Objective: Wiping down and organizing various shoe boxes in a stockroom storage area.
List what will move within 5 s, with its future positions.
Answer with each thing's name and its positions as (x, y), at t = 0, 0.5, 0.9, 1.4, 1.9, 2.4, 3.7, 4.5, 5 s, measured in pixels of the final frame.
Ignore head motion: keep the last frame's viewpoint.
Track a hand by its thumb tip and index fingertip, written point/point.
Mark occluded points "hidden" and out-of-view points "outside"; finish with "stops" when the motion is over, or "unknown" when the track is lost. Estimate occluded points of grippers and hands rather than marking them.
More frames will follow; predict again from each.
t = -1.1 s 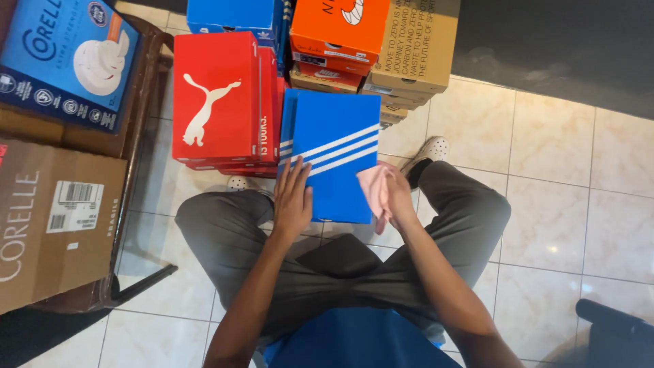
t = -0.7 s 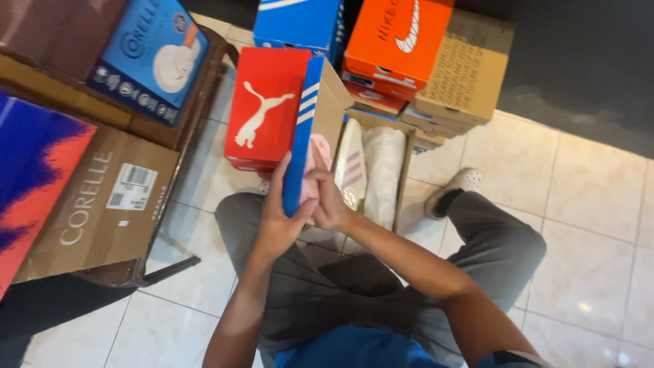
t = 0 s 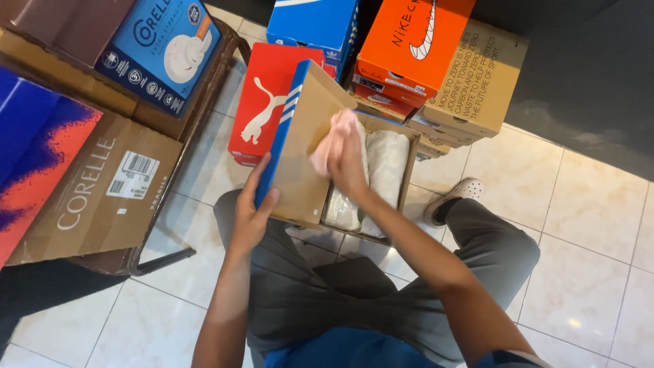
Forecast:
pink cloth: (335, 141) (285, 188) (282, 127) (322, 228) (379, 219) (410, 152) (361, 207) (397, 178) (403, 173)
blue Adidas shoe box with hinged lid: (312, 148) (303, 149) (301, 154) (312, 152) (376, 173) stops
left hand: (277, 189)/(268, 154) (250, 178)/(254, 151) (244, 180)/(247, 156) (272, 193)/(278, 160) (341, 211)/(351, 187) (336, 210)/(330, 186) (333, 209)/(329, 186) (333, 206)/(331, 185) (333, 204)/(329, 181)
right hand: (327, 154)/(331, 133) (292, 202)/(289, 181) (284, 127)/(277, 115) (322, 225)/(320, 205) (364, 244)/(360, 219) (387, 156)/(391, 130) (357, 220)/(343, 196) (379, 184)/(375, 159) (401, 159)/(416, 155)

